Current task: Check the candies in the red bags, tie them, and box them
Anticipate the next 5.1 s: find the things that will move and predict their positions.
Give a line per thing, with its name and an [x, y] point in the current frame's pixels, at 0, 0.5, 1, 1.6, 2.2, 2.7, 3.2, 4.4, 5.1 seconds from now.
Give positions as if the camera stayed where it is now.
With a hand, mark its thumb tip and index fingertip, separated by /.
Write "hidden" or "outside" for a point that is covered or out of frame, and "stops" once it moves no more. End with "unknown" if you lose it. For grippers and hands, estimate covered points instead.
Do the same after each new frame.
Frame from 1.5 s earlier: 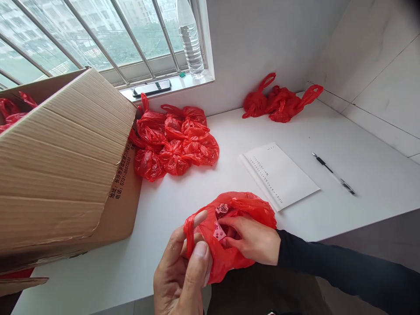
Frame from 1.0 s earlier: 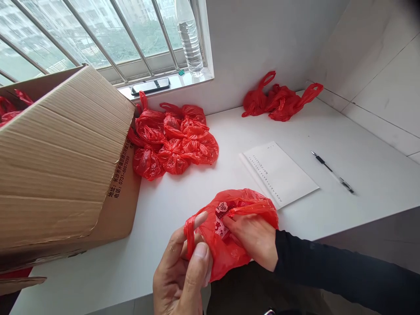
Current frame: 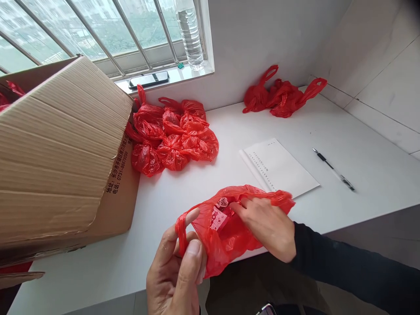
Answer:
left hand: [198, 237]/[194, 215] [206, 237]/[196, 217] [207, 234]/[201, 211] [209, 231]/[198, 214] [205, 235]/[200, 212] [203, 233]/[200, 212] [200, 234]/[198, 212] [202, 233]/[195, 216] [200, 229]/[197, 209]
right hand: [252, 213]/[238, 212] [235, 210]/[237, 214] [251, 208]/[250, 211] [244, 207]/[248, 212] unknown

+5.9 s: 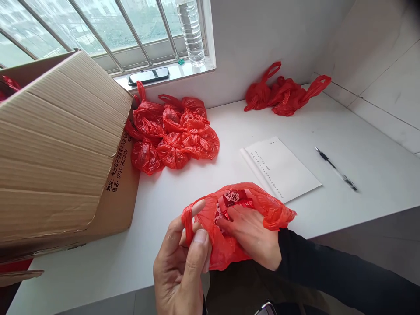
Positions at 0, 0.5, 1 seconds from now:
red plastic bag of candies: [234, 223] [235, 224] [243, 233]
left hand: [205, 227]/[200, 208] [200, 229]/[194, 208] [163, 260]/[173, 257]
right hand: [231, 224]/[225, 225] [260, 243]/[234, 238] [302, 234]/[286, 205]

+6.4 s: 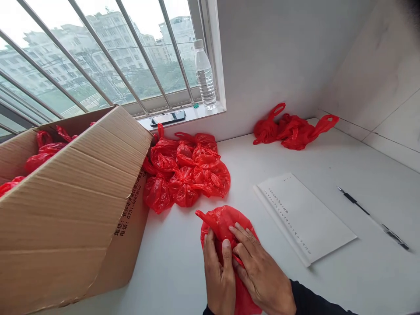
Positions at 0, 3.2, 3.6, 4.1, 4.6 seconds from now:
red plastic bag of candies: [230, 249] [184, 152] stops
red plastic bag of candies: [266, 129] [258, 130] [244, 238] [263, 274] [265, 273]
left hand: [222, 240]/[212, 226] [201, 209]/[200, 199] [231, 234]/[230, 215] [234, 271]/[236, 254] [222, 272]/[218, 254]
right hand: [236, 262]/[230, 255] [260, 131]/[259, 127] [262, 230]/[247, 225] [286, 245]/[282, 243] [299, 245]/[290, 236]

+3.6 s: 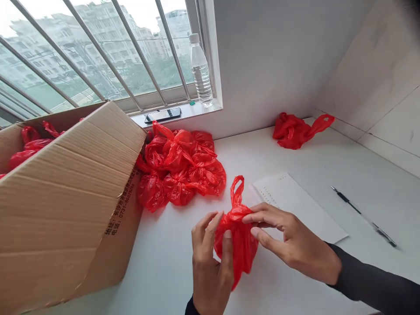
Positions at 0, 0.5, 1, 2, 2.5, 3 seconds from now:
red plastic bag of candies: [236, 241] [258, 281] [260, 280] [267, 278] [252, 279] [256, 282]
left hand: [224, 235]/[224, 216] [227, 273]/[229, 256] [214, 274]/[211, 255] [206, 295]/[206, 287] unknown
right hand: [255, 231]/[240, 226] [278, 246]/[275, 244] [291, 246]/[283, 237] unknown

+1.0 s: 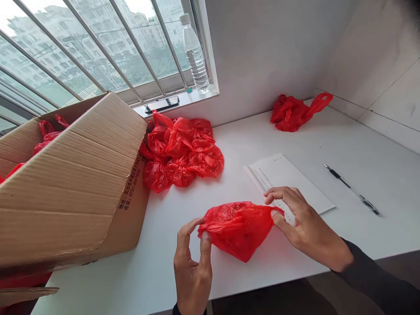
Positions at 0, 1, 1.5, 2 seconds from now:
left hand: [207, 233]/[205, 220] [195, 239]/[196, 236] unknown

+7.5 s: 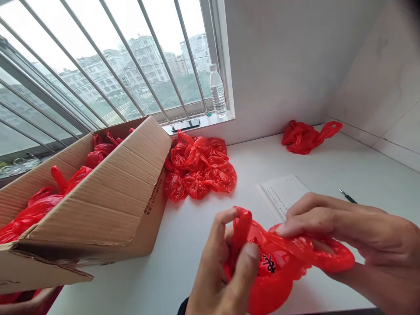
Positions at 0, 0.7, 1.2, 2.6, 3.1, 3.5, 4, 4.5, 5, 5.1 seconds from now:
red plastic bag of candies: [270, 267] [267, 263] [255, 258] [251, 265] [245, 260] [253, 267] [249, 262] [242, 259] [242, 257] [238, 257]
left hand: [248, 241]/[239, 217] [264, 232]/[263, 232] [305, 282]/[277, 219] [236, 234]/[253, 237] [246, 251]/[252, 262] [242, 260]/[254, 250] [226, 256]/[233, 236] [195, 246]/[204, 244] [201, 231]/[208, 249] [195, 224]/[199, 243]

